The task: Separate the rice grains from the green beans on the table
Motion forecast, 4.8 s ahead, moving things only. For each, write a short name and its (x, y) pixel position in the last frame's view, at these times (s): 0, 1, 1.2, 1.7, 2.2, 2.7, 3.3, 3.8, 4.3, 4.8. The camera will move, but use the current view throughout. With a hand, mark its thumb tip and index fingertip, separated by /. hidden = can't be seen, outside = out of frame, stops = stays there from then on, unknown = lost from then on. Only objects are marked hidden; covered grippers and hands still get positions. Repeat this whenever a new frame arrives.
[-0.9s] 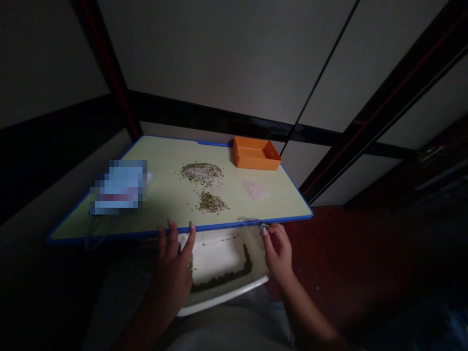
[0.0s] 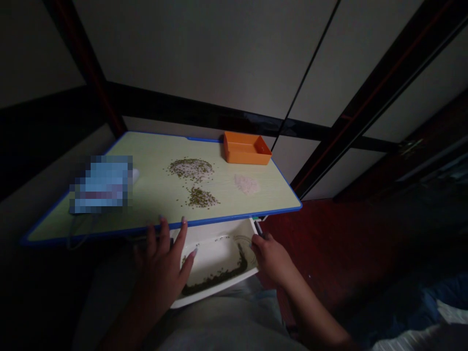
clear plastic spoon: (246, 239) (217, 173) (218, 181) (213, 189) (221, 186) (216, 185) (213, 194) (218, 197) stops
right hand: (253, 246)/(251, 247) (222, 174)/(223, 180) (234, 184)/(228, 183) (224, 190)/(220, 192) (231, 185)/(229, 188) (227, 185)/(225, 187) (225, 196)/(220, 196) (228, 195)/(222, 198) stops

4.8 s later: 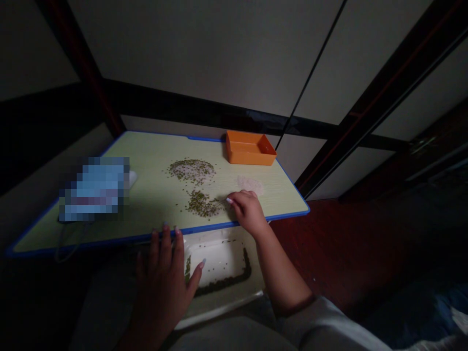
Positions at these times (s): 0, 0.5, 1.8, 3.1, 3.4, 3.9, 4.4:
clear plastic spoon: (219, 200) (221, 201) (227, 199) (232, 198) (233, 199) (231, 205) (230, 203)
right hand: (230, 200)/(225, 203) (232, 201)/(225, 203) (236, 197)/(231, 200) (247, 199)/(239, 197) (247, 200)/(239, 199) (242, 202)/(236, 203) (239, 200)/(236, 205)

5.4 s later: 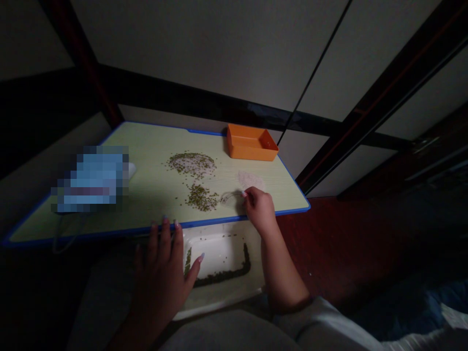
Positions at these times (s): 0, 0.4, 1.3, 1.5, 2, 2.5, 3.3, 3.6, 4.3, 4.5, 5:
clear plastic spoon: (233, 195) (238, 193) (241, 191) (242, 190) (239, 189) (238, 190) (243, 184) (244, 183) (236, 181) (224, 186) (228, 189)
right hand: (246, 194)/(242, 197) (252, 192)/(247, 195) (253, 190)/(249, 193) (253, 190)/(249, 193) (251, 189)/(248, 192) (250, 189)/(247, 192) (253, 186)/(251, 192) (254, 186)/(252, 192) (242, 184)/(241, 187) (233, 188)/(233, 191) (241, 189)/(238, 193)

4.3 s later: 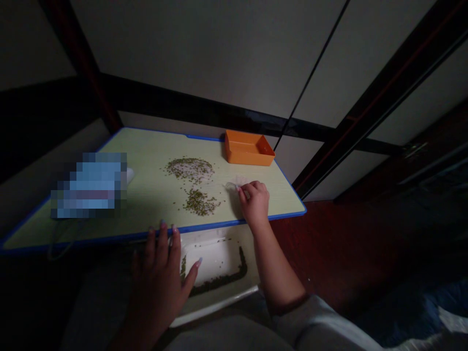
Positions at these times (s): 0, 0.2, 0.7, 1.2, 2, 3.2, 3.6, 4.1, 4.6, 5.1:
clear plastic spoon: (234, 185) (222, 191) (226, 193) (236, 194) (232, 198) (235, 194) (232, 189) (227, 190) (234, 194) (233, 198)
right hand: (239, 189)/(239, 192) (230, 193)/(231, 195) (238, 194)/(235, 197) (249, 195)/(244, 195) (244, 196)/(241, 199) (248, 193)/(245, 197) (243, 188)/(242, 192) (237, 187)/(237, 191) (249, 192)/(243, 196) (245, 197)/(242, 200)

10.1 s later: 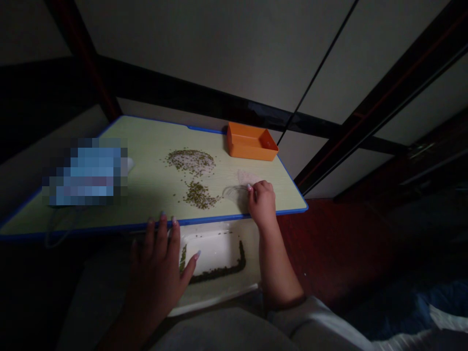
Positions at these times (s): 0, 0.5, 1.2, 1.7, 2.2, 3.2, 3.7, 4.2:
clear plastic spoon: (236, 189) (237, 191) (234, 189) (231, 190) (233, 183) (242, 175) (231, 182) (223, 191)
right hand: (251, 187)/(248, 193) (249, 189)/(247, 194) (247, 188)/(245, 194) (243, 189)/(242, 194) (244, 182)/(246, 186) (250, 177)/(250, 182) (240, 182)/(241, 186) (235, 188)/(236, 193)

